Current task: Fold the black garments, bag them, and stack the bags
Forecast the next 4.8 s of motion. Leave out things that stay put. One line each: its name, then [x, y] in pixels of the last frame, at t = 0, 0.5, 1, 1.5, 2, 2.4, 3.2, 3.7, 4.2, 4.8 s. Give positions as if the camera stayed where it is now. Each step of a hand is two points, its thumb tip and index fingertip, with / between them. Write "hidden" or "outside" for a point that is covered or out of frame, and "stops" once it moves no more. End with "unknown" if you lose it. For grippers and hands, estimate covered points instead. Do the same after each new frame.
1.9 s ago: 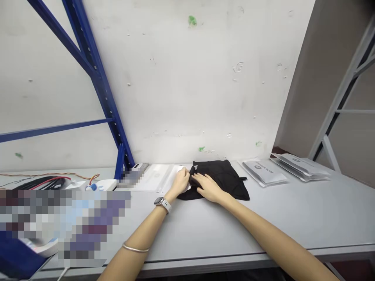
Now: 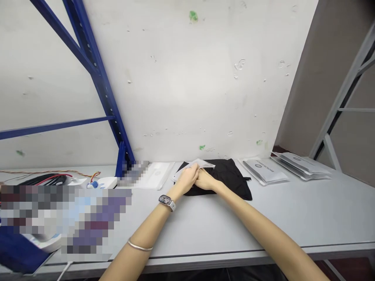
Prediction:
black folded garment: [200, 176] [199, 174] [205, 176] [214, 173] hidden hidden hidden hidden hidden hidden
frosted zip bag with logo: [191, 169] [196, 169] [205, 169] [208, 168] [204, 173] [208, 175] [207, 178] [221, 169] [268, 165] [268, 164]
black garment with tag: [223, 176] [223, 176] [223, 176] [223, 176] [223, 176] [223, 176] [223, 176] [223, 176] [215, 178] [210, 176]
left hand: [199, 170]/[199, 173] [203, 173]/[205, 176] [190, 180]/[193, 180] [192, 179]/[191, 184] [181, 178]/[180, 182] [200, 169]/[203, 167] [201, 176]/[198, 170] [195, 174]/[193, 166] [188, 194]/[202, 181] [177, 183]/[185, 183]

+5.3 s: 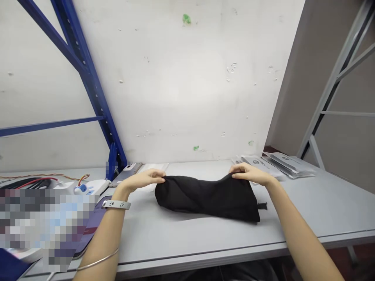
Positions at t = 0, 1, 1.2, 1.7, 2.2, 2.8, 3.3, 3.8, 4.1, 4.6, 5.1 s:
black garment with tag: [206, 197] [208, 194] [207, 190] [204, 146] [203, 186] [197, 178] [202, 198] [201, 199] [199, 179] stops
left hand: [168, 177]/[163, 181] [175, 181]/[176, 180] [174, 173]/[174, 176] [171, 134]/[170, 135] [166, 183]/[163, 187] [176, 174]/[181, 176] [195, 201]/[199, 203] [193, 193]/[197, 188] [188, 175]/[194, 174] [196, 198]/[201, 179] [194, 184]/[199, 184]
right hand: [234, 176]/[231, 179] [232, 176]/[232, 176] [233, 167]/[234, 169] [235, 129]/[234, 128] [243, 187]/[242, 188] [218, 172]/[213, 175] [216, 178]/[203, 173] [217, 211]/[200, 201] [209, 173]/[204, 179] [211, 200]/[205, 178] [208, 188]/[205, 186]

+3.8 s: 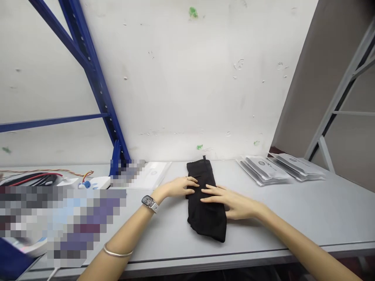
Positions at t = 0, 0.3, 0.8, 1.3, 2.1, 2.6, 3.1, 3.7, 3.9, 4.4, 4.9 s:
black garment with tag: [205, 200] [203, 180] [203, 178] [201, 178] [198, 186] [202, 185] [208, 180] [205, 174] [206, 172] [198, 180] [195, 176]
frosted zip bag with logo: [151, 174] [151, 174] [151, 174] [151, 174] [151, 174] [151, 174] [149, 174] [169, 182] stops
left hand: [196, 192]/[201, 188] [191, 175]/[197, 173] [199, 198]/[204, 178] [198, 184]/[202, 184] [194, 178]/[192, 179] [195, 177]/[191, 167] [164, 175]/[162, 176] [184, 182]/[184, 185] [186, 181]/[187, 184] [186, 176]/[188, 179] [187, 175]/[190, 178]
right hand: [221, 213]/[204, 202] [213, 173]/[207, 179] [214, 200]/[208, 177] [212, 188]/[209, 186] [208, 184]/[208, 173] [214, 181]/[216, 180] [212, 184]/[209, 179] [200, 188]/[197, 173] [200, 180]/[198, 170] [194, 196]/[187, 182] [187, 186]/[181, 184]

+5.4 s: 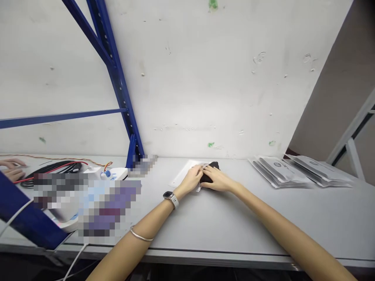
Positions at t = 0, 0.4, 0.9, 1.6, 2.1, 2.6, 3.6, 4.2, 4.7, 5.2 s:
black garment with tag: [208, 173] [206, 176] [204, 176] [213, 174] [219, 170] hidden hidden hidden hidden hidden
frosted zip bag with logo: [187, 174] [187, 175] [189, 173] [212, 170] [216, 169] [215, 170] [215, 180] [219, 184] [252, 174] [279, 165]
left hand: [202, 171]/[206, 172] [203, 171]/[208, 174] [204, 171]/[211, 168] [205, 183]/[205, 178] [202, 179]/[201, 183] [195, 177]/[195, 182] [217, 178]/[216, 170] [205, 172]/[205, 166] unknown
right hand: [202, 184]/[198, 172] [199, 185]/[193, 185] [201, 186]/[196, 176] [211, 177]/[209, 168] [209, 181]/[208, 184] [226, 175]/[225, 182] [213, 179]/[213, 170] [227, 178]/[229, 179] unknown

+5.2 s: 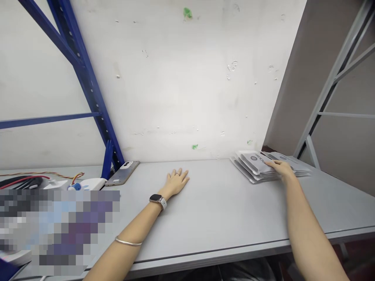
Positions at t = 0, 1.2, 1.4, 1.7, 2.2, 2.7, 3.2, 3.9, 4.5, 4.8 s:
frosted zip bag with logo: [256, 162] [253, 164] [253, 164] [253, 164] [251, 163] [245, 161] [200, 173] [192, 172] [187, 172] [195, 169]
right hand: [265, 161]/[268, 161] [241, 164]/[241, 158] [241, 164]/[241, 158] [241, 163]/[241, 158] [241, 164]/[244, 160] [240, 165]/[236, 166] [206, 184]/[198, 181] [212, 177]/[213, 181] [206, 179]/[207, 184] [217, 175]/[216, 180]

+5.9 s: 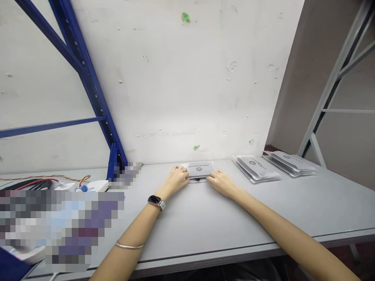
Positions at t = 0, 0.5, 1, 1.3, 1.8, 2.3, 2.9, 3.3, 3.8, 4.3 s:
black garment with tag: [199, 178] [205, 179] [209, 182] [208, 181] [213, 180] [223, 173] [216, 173] [212, 175] [200, 177] [201, 174]
frosted zip bag with logo: [199, 171] [197, 178] [199, 178] [197, 178] [192, 178] [172, 177] [148, 176] [145, 176] stops
left hand: [188, 177]/[188, 181] [204, 182]/[205, 181] [198, 182]/[200, 173] [197, 183]/[198, 173] [193, 183]/[191, 174] unknown
right hand: [212, 180]/[211, 183] [209, 182]/[203, 183] [224, 183]/[225, 187] [207, 179]/[213, 179] [220, 177]/[218, 174] [225, 172]/[234, 176] [219, 161]/[218, 159] [205, 172]/[207, 163] [216, 165]/[212, 158] [224, 159]/[222, 160]

